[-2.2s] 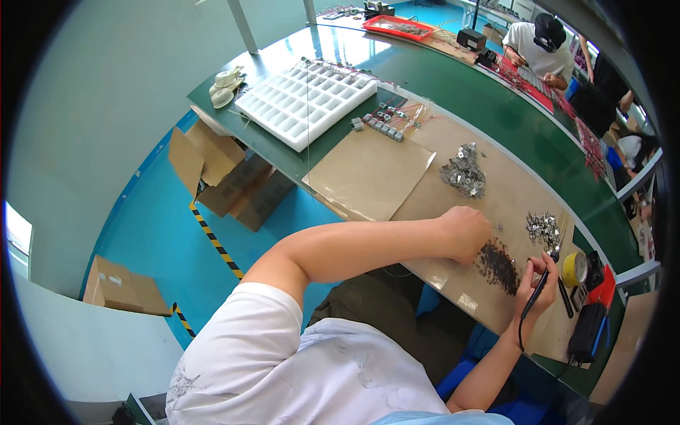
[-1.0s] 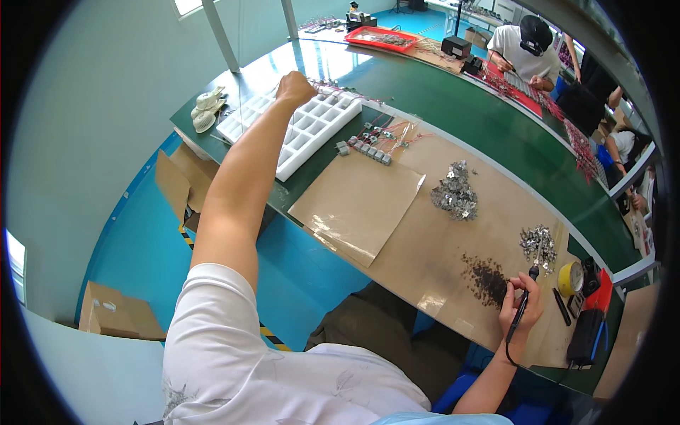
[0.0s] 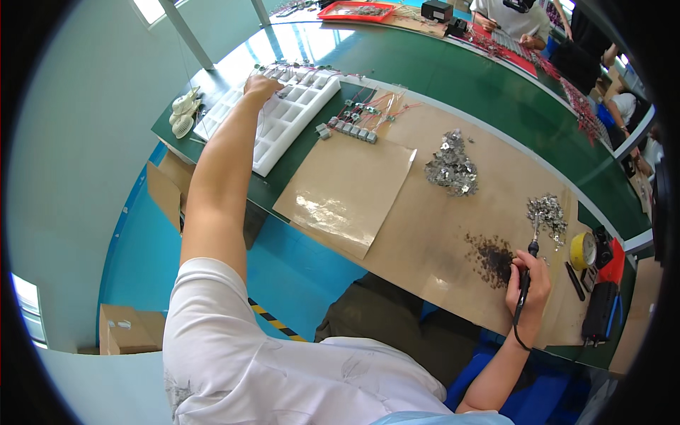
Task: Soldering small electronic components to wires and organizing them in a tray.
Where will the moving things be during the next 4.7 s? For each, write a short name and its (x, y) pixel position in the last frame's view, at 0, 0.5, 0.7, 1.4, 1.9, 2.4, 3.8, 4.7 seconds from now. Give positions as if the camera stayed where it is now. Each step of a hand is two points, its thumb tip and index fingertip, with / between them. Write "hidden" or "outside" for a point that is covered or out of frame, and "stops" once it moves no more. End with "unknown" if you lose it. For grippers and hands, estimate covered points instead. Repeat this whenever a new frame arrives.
small motor with wired circuit board: (278, 85) (268, 79) (273, 80) (285, 79) (290, 72) (296, 79) hidden hidden
left hand: (281, 86)/(271, 92) (268, 68)/(269, 77) (276, 71)/(276, 75) (294, 74)/(287, 75) (296, 73)/(289, 73) (303, 88)/(295, 90) (288, 103)/(286, 98) (324, 105)/(312, 106)

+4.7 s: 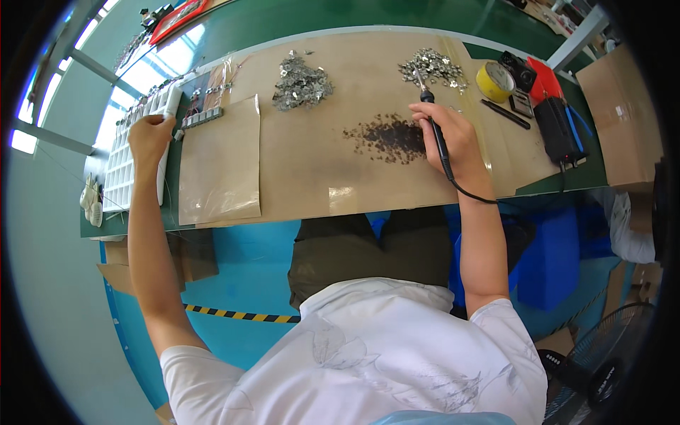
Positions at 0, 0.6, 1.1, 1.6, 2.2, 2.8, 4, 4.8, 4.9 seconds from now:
black soldering iron: (435, 122) (433, 122) (430, 122) (430, 124) (461, 153) (457, 151) (455, 150) (431, 180) (431, 179)
small motor with wired circuit board: (178, 121) (294, 117) (387, 179) (387, 179) (387, 179) (387, 179) (387, 179) (392, 174) (392, 173)
thin silver solder wire: hidden hidden (300, 217) (321, 191) (331, 200) (331, 201) (331, 200) (304, 224) (304, 224)
left hand: (171, 120)/(164, 127) (258, 135)/(260, 116) (357, 154)/(358, 126) (383, 102)/(375, 102) (390, 124)/(385, 120) (391, 128)/(383, 123) (392, 129)/(387, 124) (387, 116)/(395, 121) (389, 122)/(399, 127)
right hand: (427, 120)/(417, 107) (425, 121)/(415, 105) (417, 125)/(412, 107) (418, 125)/(411, 107) (451, 147)/(449, 137) (445, 143)/(444, 135) (445, 143)/(444, 137) (413, 188)/(411, 169) (413, 186)/(412, 167)

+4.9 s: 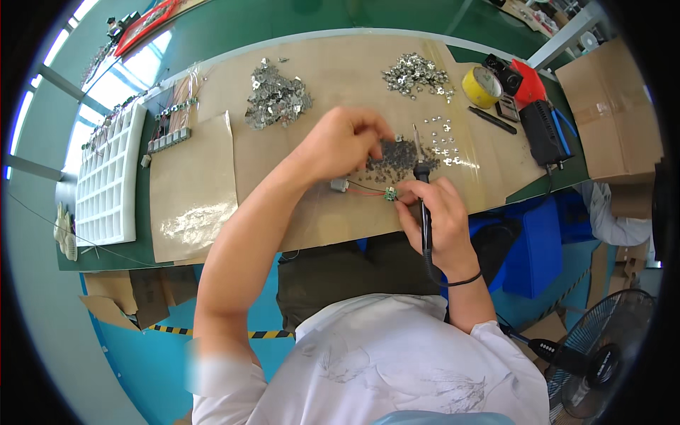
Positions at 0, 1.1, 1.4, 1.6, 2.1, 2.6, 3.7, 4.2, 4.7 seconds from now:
black soldering iron: (424, 197) (438, 166) (419, 175) (435, 166) (449, 164) (449, 163) (480, 167) (443, 168) (440, 161)
small motor with wired circuit board: (382, 192) (397, 168) (385, 162) (383, 171) (388, 168) stops
thin silver solder wire: (291, 253) (319, 210) (312, 224) (309, 228) (308, 232) (307, 234) hidden hidden hidden
left hand: (375, 135)/(386, 140) (390, 169)/(388, 163) (381, 148)/(374, 144) (377, 144)/(370, 139) stops
right hand: (405, 204)/(404, 186) (409, 172)/(419, 149) (400, 180)/(402, 158) (414, 173)/(421, 142) (436, 159)/(434, 148) (435, 159)/(434, 149) (464, 159)/(468, 144) (433, 161)/(430, 148) (427, 154)/(424, 140)

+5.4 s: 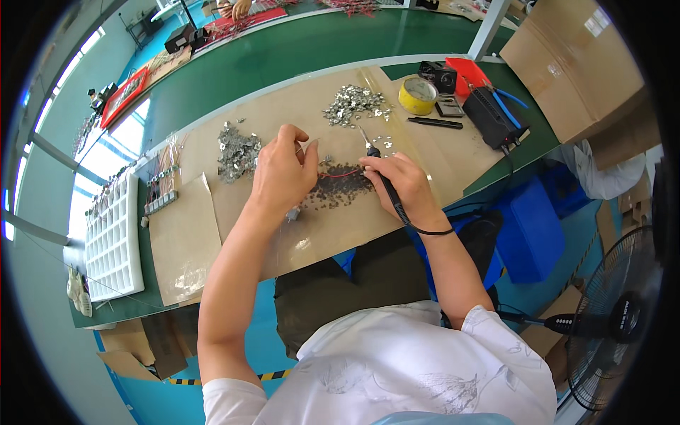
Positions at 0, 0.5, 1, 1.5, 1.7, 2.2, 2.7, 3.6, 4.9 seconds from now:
black soldering iron: (382, 177) (430, 178) (419, 189) (417, 187) (418, 187) (416, 189) (418, 188) (423, 187) (417, 188)
thin silver solder wire: hidden (308, 236) (306, 250) (304, 254) (304, 254) (306, 254) (309, 252) (314, 246) (301, 269)
left hand: (312, 147)/(301, 139) (347, 169)/(341, 168) (350, 178)/(344, 174) (349, 178)/(343, 175) (348, 178)/(343, 175) (349, 178)/(343, 175) (351, 178)/(345, 175) stops
right hand: (373, 173)/(367, 160) (416, 175)/(415, 162) (409, 182)/(406, 177) (406, 182)/(403, 176) (405, 182)/(403, 175) (405, 182)/(402, 175) (406, 181)/(404, 176) (412, 179)/(410, 173) (405, 181)/(402, 174)

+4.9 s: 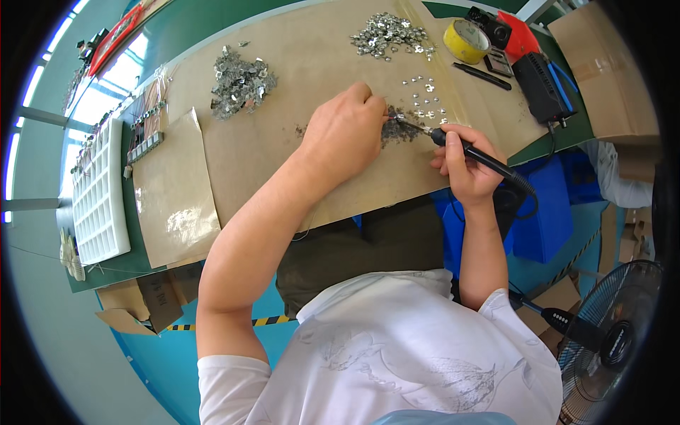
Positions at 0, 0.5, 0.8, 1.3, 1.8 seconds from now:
black soldering iron: (460, 147) (460, 145) (462, 145) (466, 146) (486, 84)
right hand: (447, 134)/(444, 125) (447, 135)/(444, 126) (449, 135)/(446, 125) (455, 134)/(451, 124) (478, 73)/(476, 55)

